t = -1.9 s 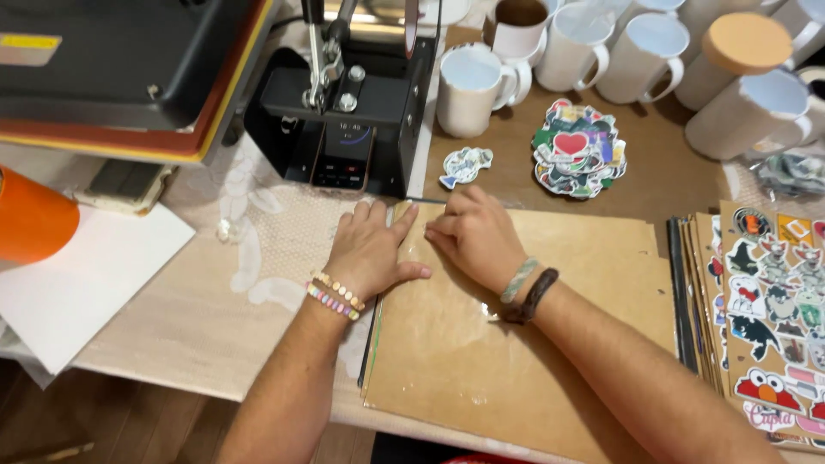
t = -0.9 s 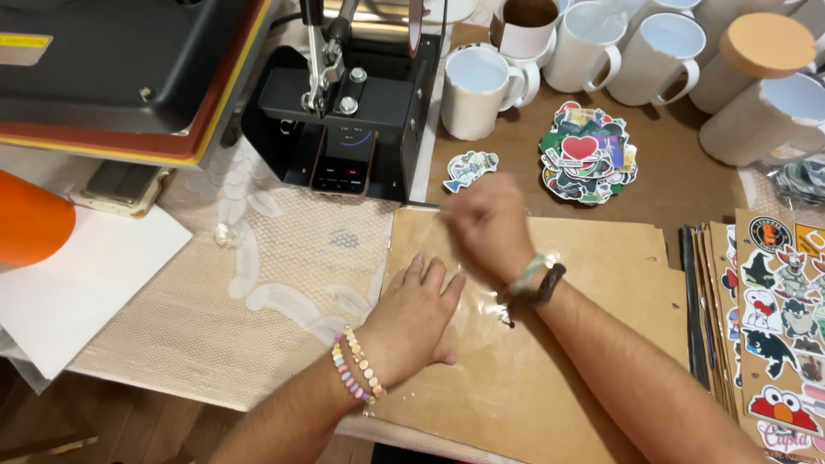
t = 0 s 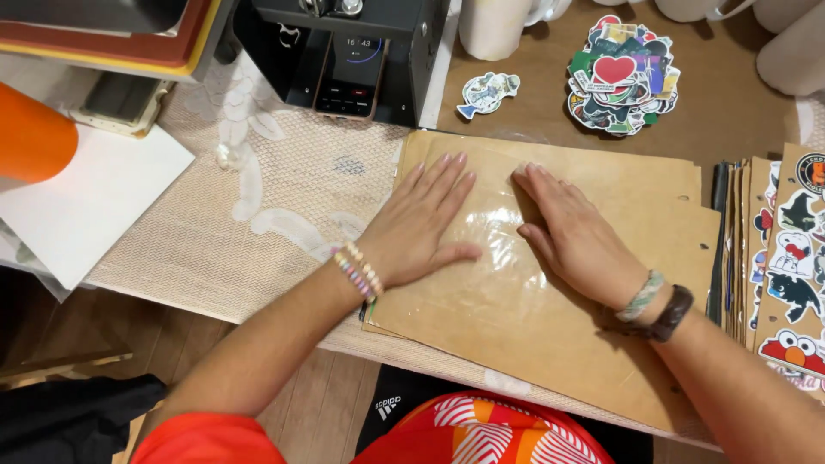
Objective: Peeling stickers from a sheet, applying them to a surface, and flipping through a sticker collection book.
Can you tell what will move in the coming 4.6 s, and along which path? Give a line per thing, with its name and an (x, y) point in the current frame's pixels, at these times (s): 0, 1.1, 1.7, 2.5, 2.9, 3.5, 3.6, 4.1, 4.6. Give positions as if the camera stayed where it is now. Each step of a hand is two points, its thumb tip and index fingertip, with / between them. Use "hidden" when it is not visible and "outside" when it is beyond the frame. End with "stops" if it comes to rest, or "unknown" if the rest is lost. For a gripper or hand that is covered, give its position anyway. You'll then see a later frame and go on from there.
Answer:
plain glossy brown album sheet: (539, 284) (505, 280) (515, 277) (609, 245) (508, 245) (495, 235) stops
sticker sheet with Elmo and Snoopy: (797, 264) (797, 264) (797, 264) (797, 264) (797, 264) (797, 264) (797, 264) (797, 264) outside
left hand: (484, 255)/(473, 178) (496, 388)/(506, 299) (501, 390)/(504, 307) (460, 321)/(502, 274) (512, 356)/(499, 282) (700, 356)/(700, 320) (733, 329)/(733, 309) (754, 287)/(742, 285) outside
right hand: (517, 228)/(526, 165) (638, 430)/(707, 370) (668, 415)/(674, 395) outside (710, 350)/(707, 312) (767, 388)/(818, 340) (801, 382)/outside (808, 387)/outside (811, 381)/outside

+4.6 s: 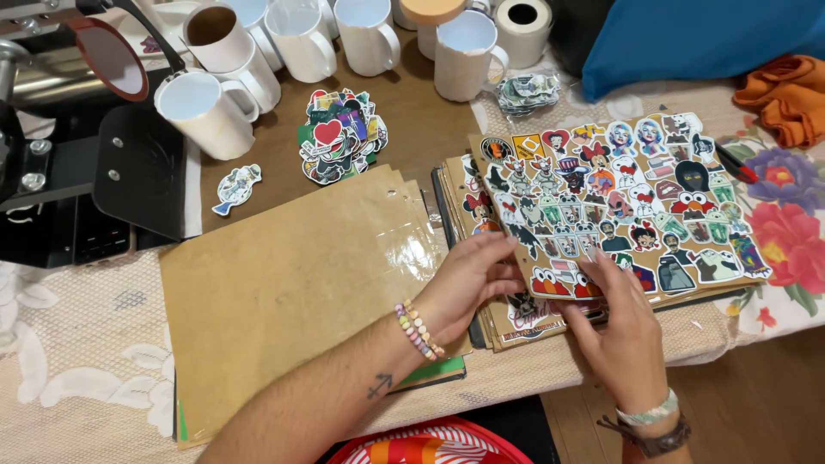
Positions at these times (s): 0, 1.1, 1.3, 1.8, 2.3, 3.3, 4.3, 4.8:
sticker sheet with Elmo and Snoopy: (616, 209) (447, 38) (368, 116) (301, 312) (288, 312) (288, 312) (288, 312) hidden
sticker sheet with TikTok and MTV logos: hidden (534, 260) (534, 260) (534, 260) (534, 260) (584, 217) (612, 202) (280, 307)
left hand: (516, 242)/(519, 244) (339, 249)/(351, 222) (261, 278)/(249, 267) (188, 371)/(186, 353) (199, 361)/(172, 328) (524, 276)/(534, 238) (325, 361)/(324, 305) (221, 371)/(192, 301)
right hand: (565, 308)/(598, 252) outside (418, 153)/(436, 93) (437, 340)/(482, 273) (507, 352)/(529, 269) (606, 280)/(650, 230) (709, 222)/(728, 242) (265, 399)/(234, 378)

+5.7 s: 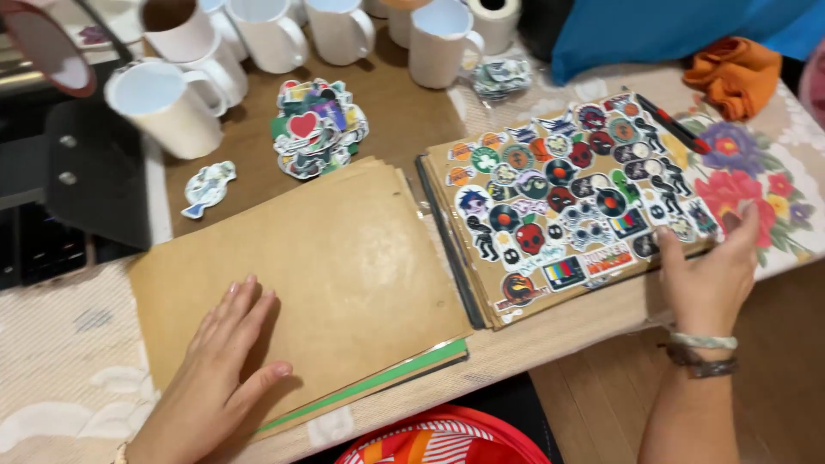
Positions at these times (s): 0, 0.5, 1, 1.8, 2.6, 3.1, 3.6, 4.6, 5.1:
sticker sheet with Lakers logos and vinyl records: (574, 206) (574, 204) (575, 202) (535, 180) (505, 193) (299, 308) (311, 300) hidden hidden
sticker sheet with LOVE and text stickers: hidden hidden hidden hidden (637, 163) (591, 199) (525, 223) (325, 297) (304, 304)
left hand: (286, 367)/(269, 294) (298, 352)/(289, 291) (302, 352)/(294, 294) (485, 197)/(499, 194) (458, 198)/(449, 196) (144, 355)/(139, 339) (146, 343)/(100, 318) (162, 330)/(157, 304) (192, 353)/(151, 317)
right hand: (656, 230)/(742, 201) (663, 227)/(736, 192) (685, 215)/(740, 189) (514, 301)/(513, 288) (680, 245)/(795, 253) (717, 208)/(705, 201) unknown

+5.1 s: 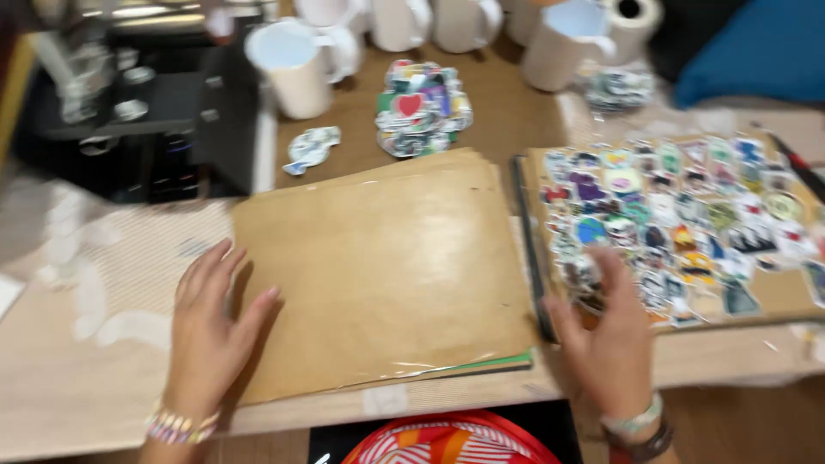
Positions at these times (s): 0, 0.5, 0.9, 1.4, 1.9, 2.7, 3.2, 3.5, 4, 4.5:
sticker sheet with Minnie, Joker and Garfield: (683, 232) (667, 241) (677, 236) (698, 249) (451, 253) (377, 274) (385, 274) stops
sticker sheet with Stitch and butterflies: hidden hidden hidden (686, 230) (686, 230) (686, 230) (675, 230) (676, 231) (576, 189) (512, 228)
left hand: (276, 294)/(248, 253) (355, 336)/(343, 264) (359, 336)/(347, 267) (362, 324)/(344, 248) (304, 236)/(332, 220) (242, 259)/(225, 225) (351, 312)/(334, 263) (395, 341)/(403, 291) (364, 240)/(408, 230) (417, 256)/(413, 230)
right hand: (551, 303)/(597, 252) (771, 286)/outside (819, 277)/(813, 290) outside (342, 439)/(312, 408) (741, 266)/(810, 276) (769, 269)/(768, 277) outside (542, 296)/(525, 275) (486, 344)/(468, 310)

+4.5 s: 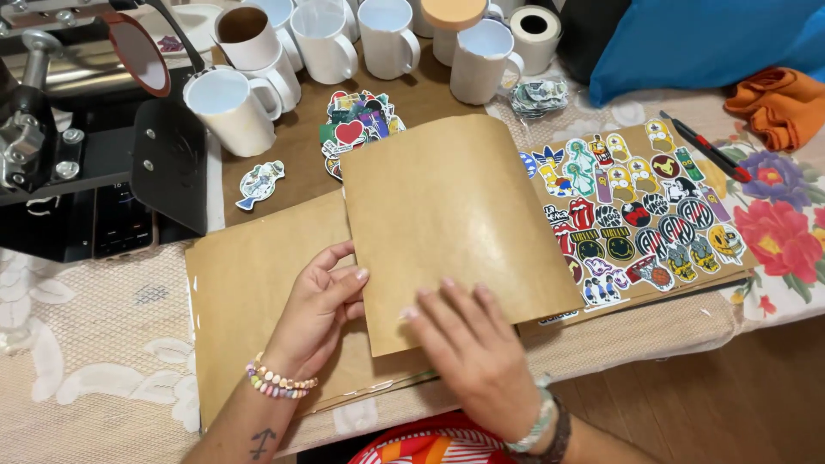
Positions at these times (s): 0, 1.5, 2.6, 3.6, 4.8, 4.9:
sticker sheet with Stitch and butterflies: (451, 232) (656, 178) (319, 295) (343, 288) hidden hidden
sticker sheet with Simpsons and band logos: (632, 217) hidden (596, 217) (554, 178) (333, 289) (336, 288)
sticker sheet with Adidas, Honda and Ferrari logos: hidden hidden hidden (666, 197) (597, 219) (597, 217)
left hand: (365, 271)/(361, 246) (277, 274)/(291, 251) (204, 305)/(193, 279) (180, 262)/(221, 249) (206, 294)/(184, 268) (206, 291)/(168, 263)
right hand: (429, 343)/(409, 313) (705, 217)/outside (682, 246)/(758, 230) (562, 201)/(574, 193) (700, 231)/(759, 208) (730, 216)/(774, 196)

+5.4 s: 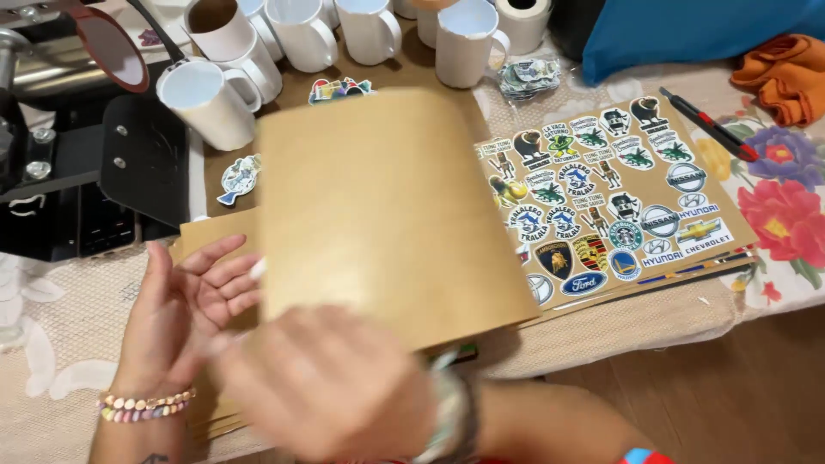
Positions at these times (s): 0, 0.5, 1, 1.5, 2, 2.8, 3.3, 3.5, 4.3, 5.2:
sticker sheet with Adidas, Honda and Ferrari logos: (393, 226) (324, 293) (324, 292) (324, 289) (324, 289) hidden hidden hidden hidden hidden
sticker sheet with Nissan, Hyundai and Toyota logos: (606, 200) (606, 200) (596, 205) (613, 193) (365, 240) (329, 291) stops
double-sided sticker sheet with footballers and round black labels: hidden hidden hidden hidden (597, 216) (588, 205) (604, 201) (621, 198) (285, 333) (290, 285)
left hand: (153, 243)/(237, 244) (202, 284)/(198, 260) (200, 279)/(172, 255) (198, 276)/(171, 247) (148, 255)/(221, 251) (211, 291)/(210, 263) (199, 298)/(190, 268) (196, 303)/(166, 267) (180, 255)/(247, 246) (244, 305)/(244, 283)
right hand: (247, 381)/(236, 343) (472, 278)/(492, 228) (713, 226)/(771, 210) (784, 191)/(819, 162) (229, 379)/(216, 341) (670, 236)/(744, 214) (720, 222)/(713, 223) (751, 214)/(747, 212) (276, 438)/(266, 404) (456, 301)/(509, 243)

